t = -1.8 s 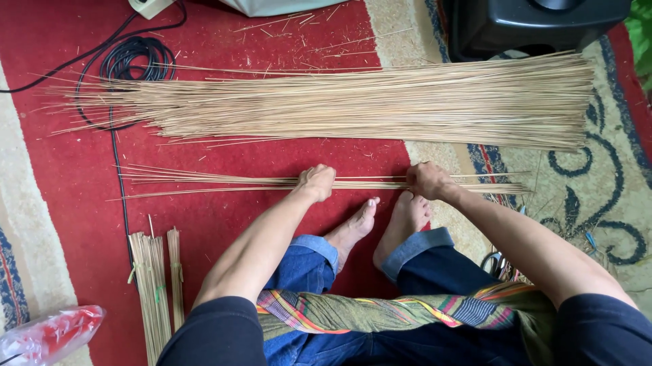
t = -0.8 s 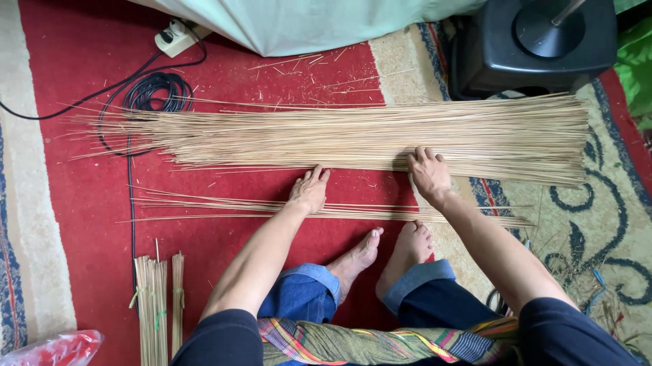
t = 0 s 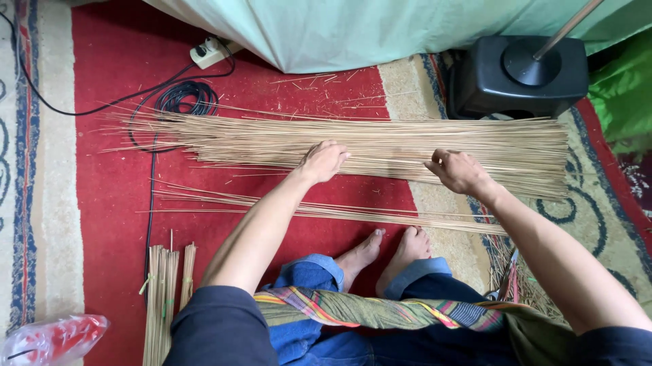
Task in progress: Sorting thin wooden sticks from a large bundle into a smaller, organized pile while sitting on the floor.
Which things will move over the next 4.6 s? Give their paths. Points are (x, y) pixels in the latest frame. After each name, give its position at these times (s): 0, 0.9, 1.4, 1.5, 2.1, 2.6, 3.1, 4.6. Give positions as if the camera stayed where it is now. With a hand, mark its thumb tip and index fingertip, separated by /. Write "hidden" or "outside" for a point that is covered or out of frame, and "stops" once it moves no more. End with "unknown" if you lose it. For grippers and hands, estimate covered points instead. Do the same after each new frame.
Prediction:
long thin wooden stick: (407, 161) (488, 198) (488, 199) (485, 193) (487, 207) (478, 184) (469, 183) (476, 175)
left hand: (346, 155)/(344, 161) (297, 180)/(287, 182) (304, 182)/(293, 187) (287, 180)/(276, 184) (292, 178)/(283, 178) (263, 171)/(265, 168) (260, 168)/(266, 168) (256, 160)/(258, 157)
right hand: (429, 166)/(435, 167) (453, 186)/(460, 201) (437, 187)/(443, 200) (451, 182)/(456, 196) (426, 197)/(427, 207) (447, 183)/(447, 192) (445, 181)/(447, 193) (457, 171)/(456, 181)

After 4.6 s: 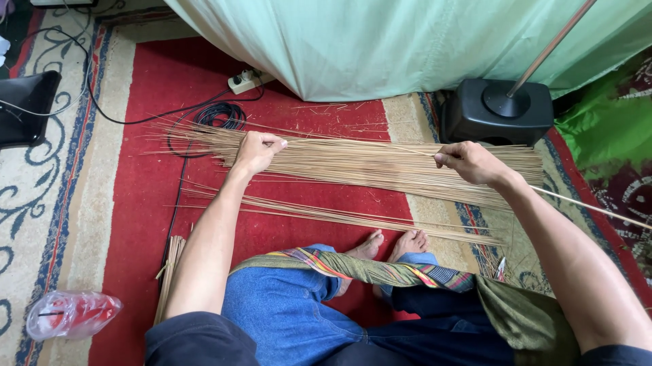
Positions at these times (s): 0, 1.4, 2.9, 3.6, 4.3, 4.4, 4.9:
long thin wooden stick: (453, 162) (459, 184) (471, 183) (466, 202) (464, 197) (464, 198) (465, 203)
left hand: (283, 145)/(285, 144) (337, 167)/(341, 169) (325, 170)/(329, 178) (342, 174)/(346, 174) (342, 166)/(343, 166) (342, 168)/(341, 169) (338, 183)/(339, 184)
right hand: (440, 159)/(439, 169) (405, 176)/(408, 185) (434, 181)/(441, 191) (403, 184)/(404, 192) (398, 179)/(400, 184) (400, 178)/(400, 183) (408, 184)/(407, 190)

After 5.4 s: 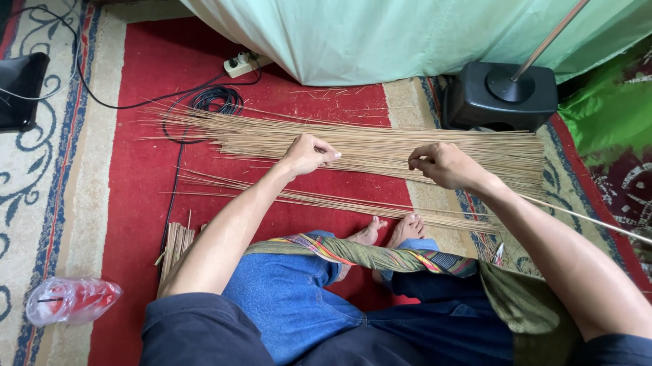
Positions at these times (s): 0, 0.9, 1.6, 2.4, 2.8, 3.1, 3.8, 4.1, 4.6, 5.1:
long thin wooden stick: (469, 178) (466, 172) (466, 171) (456, 161) (429, 161) (408, 168) (376, 168) (354, 166) (346, 172) (338, 198)
left hand: (335, 158)/(336, 157) (327, 152)/(330, 151) (322, 158)/(322, 165) (310, 157)/(312, 160) (319, 159)/(318, 159) (338, 165)/(343, 168) (341, 166)/(344, 170) (326, 160)/(332, 164) (359, 176)/(362, 182) (337, 190)/(340, 193)
right hand: (415, 165)/(409, 169) (421, 163)/(420, 175) (422, 168)/(420, 172) (449, 163)/(445, 162) (439, 164)/(434, 163) (412, 169)/(407, 169) (408, 173)/(404, 176) (415, 173)/(411, 175) (399, 179)/(396, 180) (404, 202)/(400, 201)

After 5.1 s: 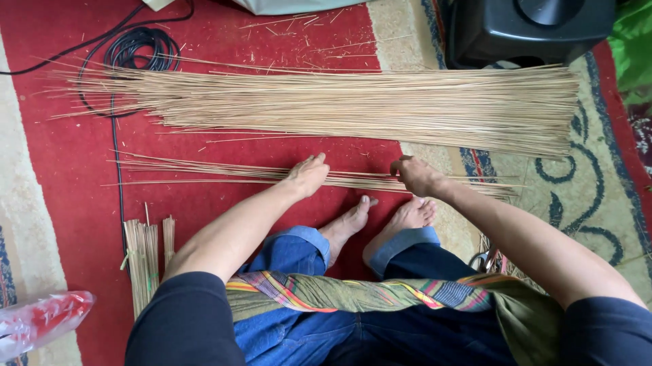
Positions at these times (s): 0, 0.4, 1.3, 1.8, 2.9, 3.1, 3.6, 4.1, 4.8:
long thin wooden stick: hidden hidden (350, 132) (328, 98) (476, 281) (497, 265) (494, 246) (493, 242) (483, 230)
left hand: (319, 172)/(323, 173) (324, 171)/(325, 161) (324, 138)/(324, 134) (328, 102)/(323, 97) (249, 239)/(286, 214) (225, 236)/(258, 208) (212, 229)/(248, 205) (206, 225)/(230, 208) (217, 211)/(221, 211)
right hand: (400, 180)/(395, 178) (395, 172)/(397, 163) (405, 132)/(407, 130) (397, 129)/(401, 136) (444, 287)/(418, 249) (477, 270)/(457, 229) (491, 266)/(468, 233) (494, 255)/(471, 227) (478, 241)/(465, 218)

